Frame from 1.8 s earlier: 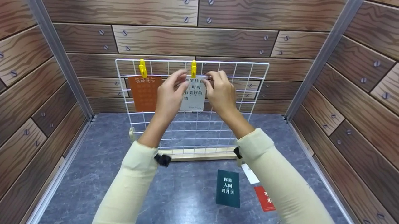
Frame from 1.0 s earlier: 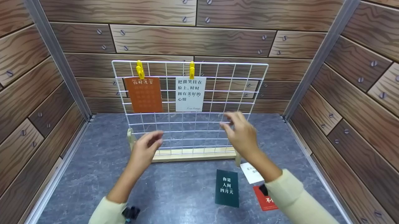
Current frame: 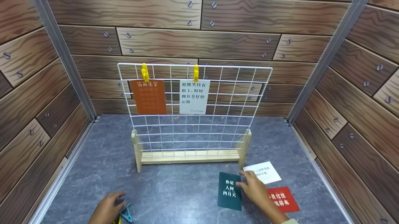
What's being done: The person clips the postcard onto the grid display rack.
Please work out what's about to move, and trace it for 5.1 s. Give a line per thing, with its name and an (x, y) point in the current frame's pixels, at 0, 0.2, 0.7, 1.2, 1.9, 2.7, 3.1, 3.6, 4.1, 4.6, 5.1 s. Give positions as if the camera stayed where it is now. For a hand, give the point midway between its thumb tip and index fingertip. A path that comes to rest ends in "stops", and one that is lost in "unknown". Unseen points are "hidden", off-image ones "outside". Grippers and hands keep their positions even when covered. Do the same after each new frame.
dark green postcard: (230, 191) (230, 191) (230, 191) (230, 191) (229, 191) (230, 184) (233, 183) (234, 173) (233, 162) (233, 146) (233, 134)
blue clothespin: hidden (125, 205) (125, 204) hidden hidden hidden hidden hidden hidden (190, 138) (201, 125)
left hand: (136, 201) (133, 206) (136, 205) (140, 204) (139, 196) (149, 182) (155, 176) (167, 165) (186, 154) (200, 138) (211, 124)
right hand: (242, 179) (242, 181) (237, 181) (238, 179) (244, 180) (248, 172) (249, 170) (250, 162) (249, 151) (249, 135) (249, 123)

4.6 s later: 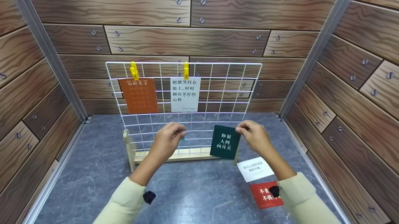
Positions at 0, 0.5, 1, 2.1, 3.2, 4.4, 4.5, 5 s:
dark green postcard: (225, 142) (224, 130) (224, 117) (223, 97) (222, 94) stops
blue clothespin: (182, 136) (193, 123) (204, 109) (217, 81) (221, 72) (222, 71) stops
left hand: (193, 135) (203, 121) (213, 107) (224, 80) (226, 70) (227, 69) stops
right hand: (241, 131) (241, 119) (241, 107) (239, 87) (239, 82) stops

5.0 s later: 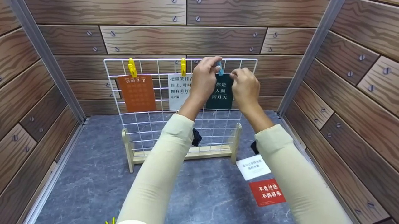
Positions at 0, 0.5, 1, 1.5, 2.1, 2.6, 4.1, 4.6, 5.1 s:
red postcard: (269, 192) (269, 192) (269, 192) (269, 192) (269, 192) (269, 192) (269, 192) (267, 195) (254, 196)
left hand: (226, 67) (227, 68) (227, 66) (211, 73) (164, 127) (141, 169) unknown
right hand: (236, 79) (236, 79) (237, 78) (237, 79) (239, 91) (243, 137) (278, 187) (279, 189) (266, 189)

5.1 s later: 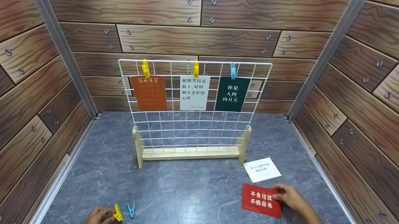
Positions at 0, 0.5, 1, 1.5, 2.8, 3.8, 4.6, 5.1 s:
red postcard: (262, 200) (243, 201) (231, 202) (222, 201) (193, 178) (177, 157) (169, 145) (165, 141)
yellow clothespin: (117, 213) (123, 207) (126, 203) (128, 194) (138, 178) (147, 150) (150, 138) (150, 136)
left hand: (126, 215) (131, 210) (133, 201) (135, 194) (146, 172) (155, 149) (159, 139) (159, 137)
right hand: (274, 194) (259, 193) (248, 194) (240, 195) (213, 170) (197, 152) (189, 140) (185, 136)

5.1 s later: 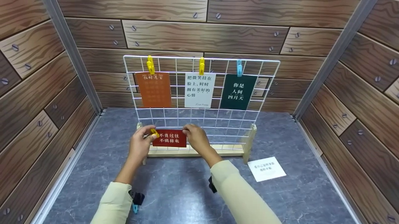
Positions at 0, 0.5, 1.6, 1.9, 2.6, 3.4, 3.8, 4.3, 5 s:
yellow clothespin: (155, 133) (156, 129) (159, 124) stops
left hand: (163, 134) (165, 130) (167, 125) (169, 125) (169, 124) (165, 125) (152, 141) (138, 169) (137, 204)
right hand: (189, 134) (189, 132) (187, 132) (187, 132) (188, 131) (189, 132) (208, 141) (249, 156) (278, 171)

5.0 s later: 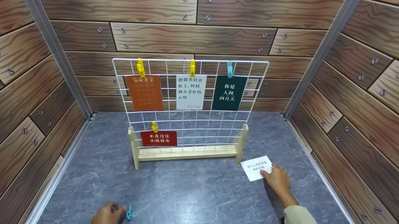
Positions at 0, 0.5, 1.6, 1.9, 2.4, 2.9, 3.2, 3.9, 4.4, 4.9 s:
white postcard with two lines of small text: (257, 168) (257, 170) (260, 170) (259, 172) (258, 177) (251, 179) (242, 172) (222, 159) (214, 147) (210, 142)
blue clothespin: (129, 212) (130, 208) hidden hidden hidden hidden hidden (170, 164) (178, 150) (186, 137)
left hand: (131, 209) (142, 208) (149, 206) (149, 203) (154, 198) (161, 191) (166, 184) (183, 165) (194, 150) (199, 139)
right hand: (271, 170) (270, 172) (274, 176) (277, 174) (278, 184) (271, 186) (262, 179) (243, 163) (234, 151) (231, 147)

